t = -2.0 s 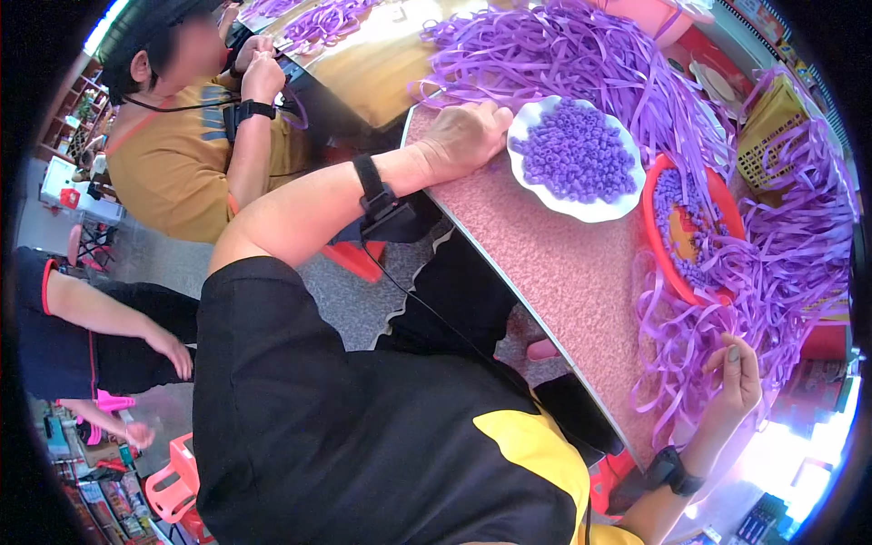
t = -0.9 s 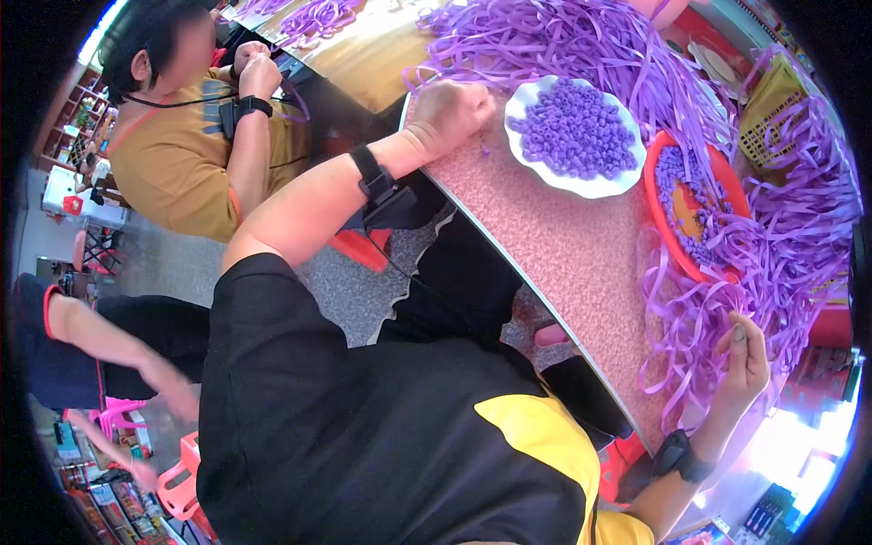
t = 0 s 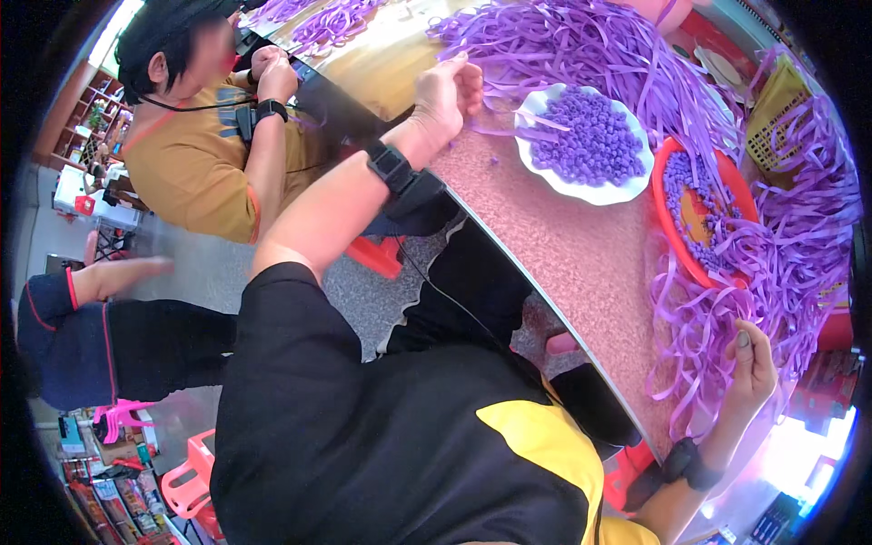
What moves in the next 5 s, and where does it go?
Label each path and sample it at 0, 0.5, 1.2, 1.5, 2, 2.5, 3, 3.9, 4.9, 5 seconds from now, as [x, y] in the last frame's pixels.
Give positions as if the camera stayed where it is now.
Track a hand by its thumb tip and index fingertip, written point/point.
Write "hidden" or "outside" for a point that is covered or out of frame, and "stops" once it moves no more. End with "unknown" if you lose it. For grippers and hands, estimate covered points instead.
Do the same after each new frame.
purple satin ribbon: [501, 129] [487, 130] [527, 134] [518, 133] stops
left hand: [461, 54]/[476, 74] [455, 135]/[444, 119] [505, 139]/[507, 129] [482, 137]/[484, 129] [483, 145]/[486, 135] [491, 141]/[498, 142] [508, 164]/[499, 145] [703, 215]/[690, 205] [752, 256]/[762, 279] [756, 249]/[765, 279]
right hand: [744, 335]/[740, 322] [744, 333]/[740, 324] [742, 340]/[741, 328] [744, 342]/[743, 329] [741, 340]/[740, 325] [739, 337]/[738, 318] [737, 338]/[736, 324] [737, 335]/[738, 322] [729, 325]/[736, 312] [726, 322]/[733, 307]

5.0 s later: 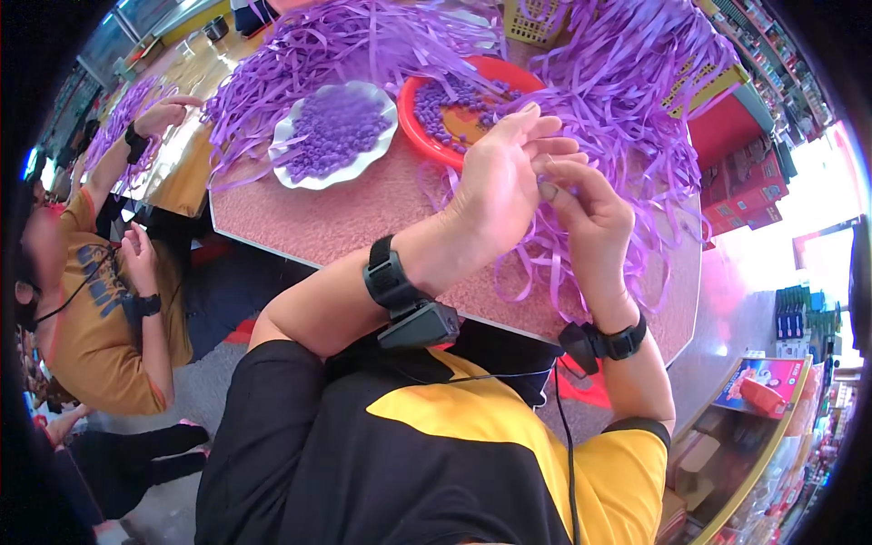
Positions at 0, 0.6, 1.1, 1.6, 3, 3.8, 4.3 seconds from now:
thin metal needle: hidden hidden hidden [545, 172] [541, 181] [577, 165] [581, 157]
purple satin ribbon: hidden hidden hidden hidden hidden [489, 216] [500, 248]
small purple bead: hidden hidden hidden [522, 158] [526, 172] [569, 156] hidden
left hand: [523, 107]/[561, 127] [559, 165]/[559, 171] [562, 178]/[561, 190] [506, 153]/[520, 155] [513, 164]/[523, 161] [487, 181]/[489, 173] [492, 278]/[496, 272]
right hand: [549, 191]/[547, 174] [576, 181]/[580, 172] [580, 198]/[586, 187] [576, 190]/[570, 178] [563, 199]/[561, 184] [583, 182]/[571, 151] [606, 163]/[584, 154]

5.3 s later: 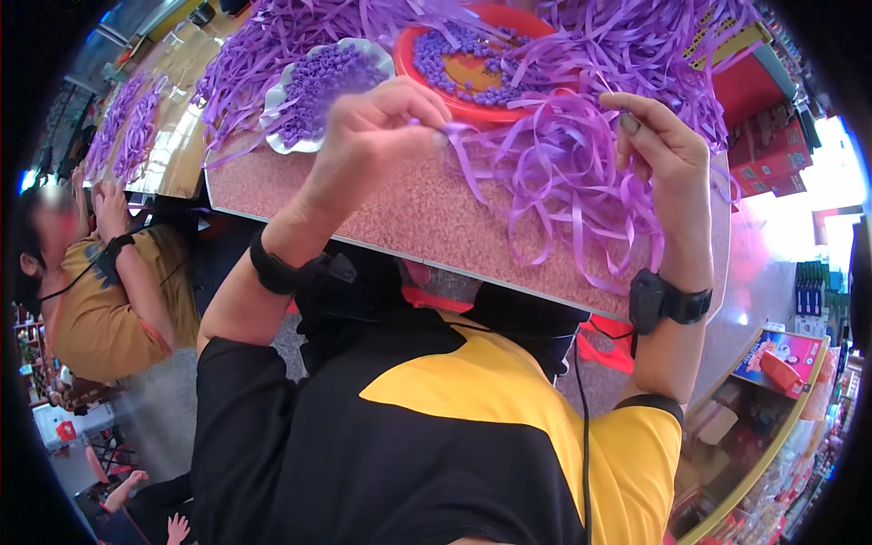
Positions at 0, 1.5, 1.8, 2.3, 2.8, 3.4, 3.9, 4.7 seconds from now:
thin metal needle: [605, 86] hidden hidden [511, 45] [515, 47] [510, 52] [527, 85] [526, 112]
purple satin ribbon: [477, 143] [556, 78] [491, 112] [477, 135] [474, 136] [471, 139] [520, 150] [516, 154]
left hand: [436, 140]/[443, 134] [386, 106]/[393, 123] [402, 114]/[410, 129] [432, 131]/[442, 139] [468, 102]/[478, 74] [458, 88]/[469, 84] [479, 88]/[490, 87] [492, 109]/[497, 107]
right hand: [628, 120]/[607, 99] [768, 71]/[747, 52] [671, 48]/[656, 37] [528, 62]/[504, 58] [528, 76]/[501, 69] [526, 75]/[500, 67] [571, 111]/[553, 90] [574, 119]/[557, 109]

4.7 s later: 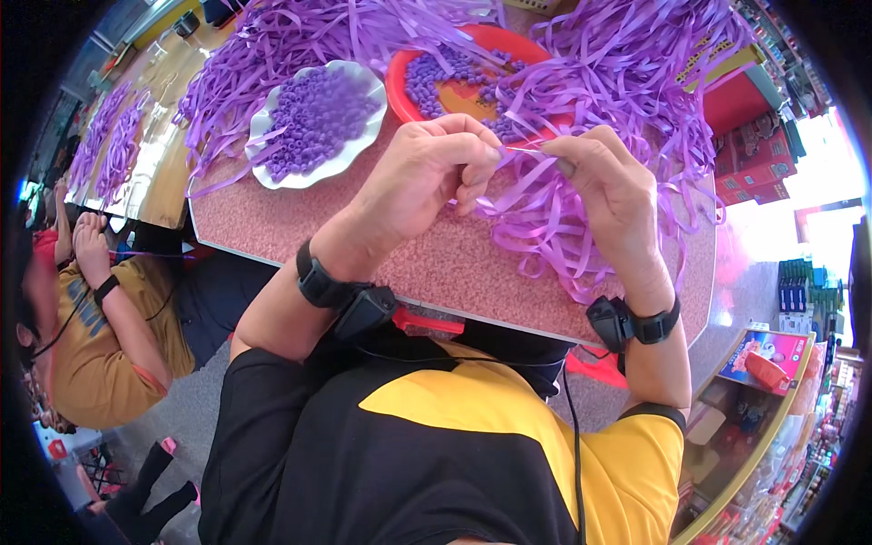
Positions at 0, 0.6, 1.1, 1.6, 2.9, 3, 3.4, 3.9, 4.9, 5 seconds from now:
thin metal needle: [523, 151] [523, 154] [522, 155] [525, 161] [532, 174] hidden hidden hidden [785, 164] [780, 158]
purple satin ribbon: [512, 195] [515, 199] [514, 199] [515, 199] [525, 207] [525, 206] [524, 197] [599, 114] [665, 97] [713, 152]
left hand: [490, 150]/[495, 146] [489, 150]/[497, 155] [489, 151]/[498, 155] [488, 155]/[494, 160] [530, 192]/[531, 170] [526, 189]/[525, 172] [531, 171]/[532, 163] [473, 127]/[472, 128] [730, 57]/[710, 60] [784, 181]/[773, 148]
right hand: [572, 159]/[555, 148] [567, 160]/[551, 151] [563, 163]/[549, 151] [569, 172]/[554, 156] [562, 184]/[548, 168] [563, 188]/[550, 172] [593, 185]/[565, 170] [707, 157]/[707, 135] [761, 161]/[742, 124] [800, 172]/[779, 122]

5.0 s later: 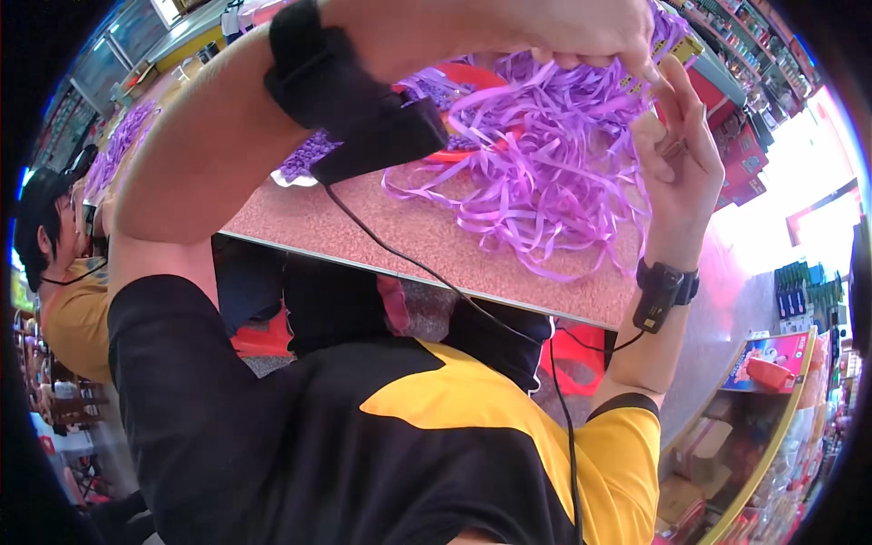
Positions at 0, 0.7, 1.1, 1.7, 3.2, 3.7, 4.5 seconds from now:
thin metal needle: [692, 108] [615, 73] hidden hidden hidden hidden [471, 159]
purple satin ribbon: [613, 109] [574, 49] [497, 58] [458, 88] hidden hidden hidden
left hand: [656, 95]/[645, 79] outside outside outside [468, 82]/[477, 77] [457, 110]/[467, 104] [320, 187]/[321, 174]
right hand: [709, 108]/[678, 75] [625, 108]/[606, 124] [625, 141]/[617, 149] [610, 126]/[603, 120] [573, 174]/[571, 172] [569, 170]/[559, 169] [492, 174]/[482, 173]

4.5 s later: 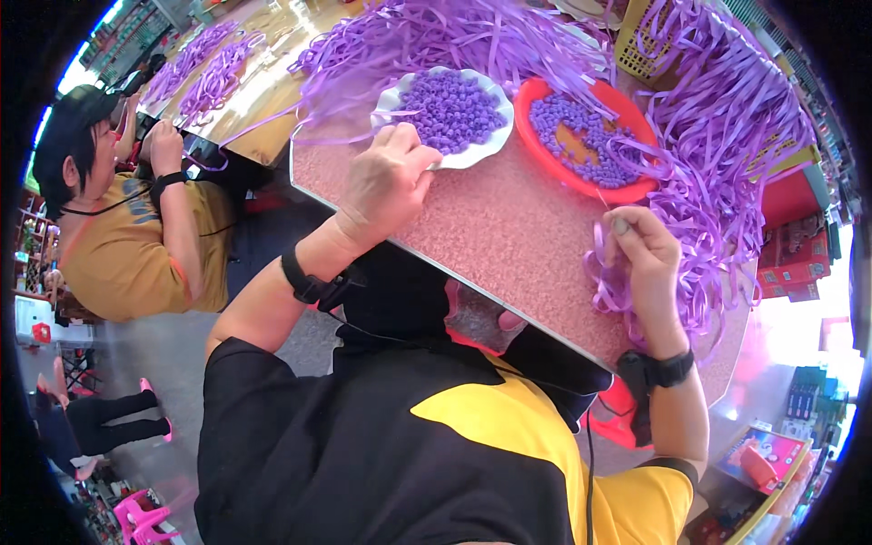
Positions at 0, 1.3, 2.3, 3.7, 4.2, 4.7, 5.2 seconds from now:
thin metal needle: [602, 199] [681, 190] [630, 177] hidden [617, 199] [619, 205] [602, 196]
small purple bead: hidden hidden [622, 153] [644, 206] hidden hidden hidden
left hand: [427, 173]/[434, 160] [553, 131]/[550, 128] [605, 141]/[622, 147] [631, 214]/[634, 201] [437, 114]/[438, 104] [447, 117]/[445, 109] [525, 134]/[547, 132]
right hand: [618, 223]/[609, 218] [699, 218]/[686, 208] [645, 203]/[639, 189] [655, 209]/[652, 189] [636, 217]/[631, 206] [637, 223]/[633, 211] [627, 223]/[621, 207]

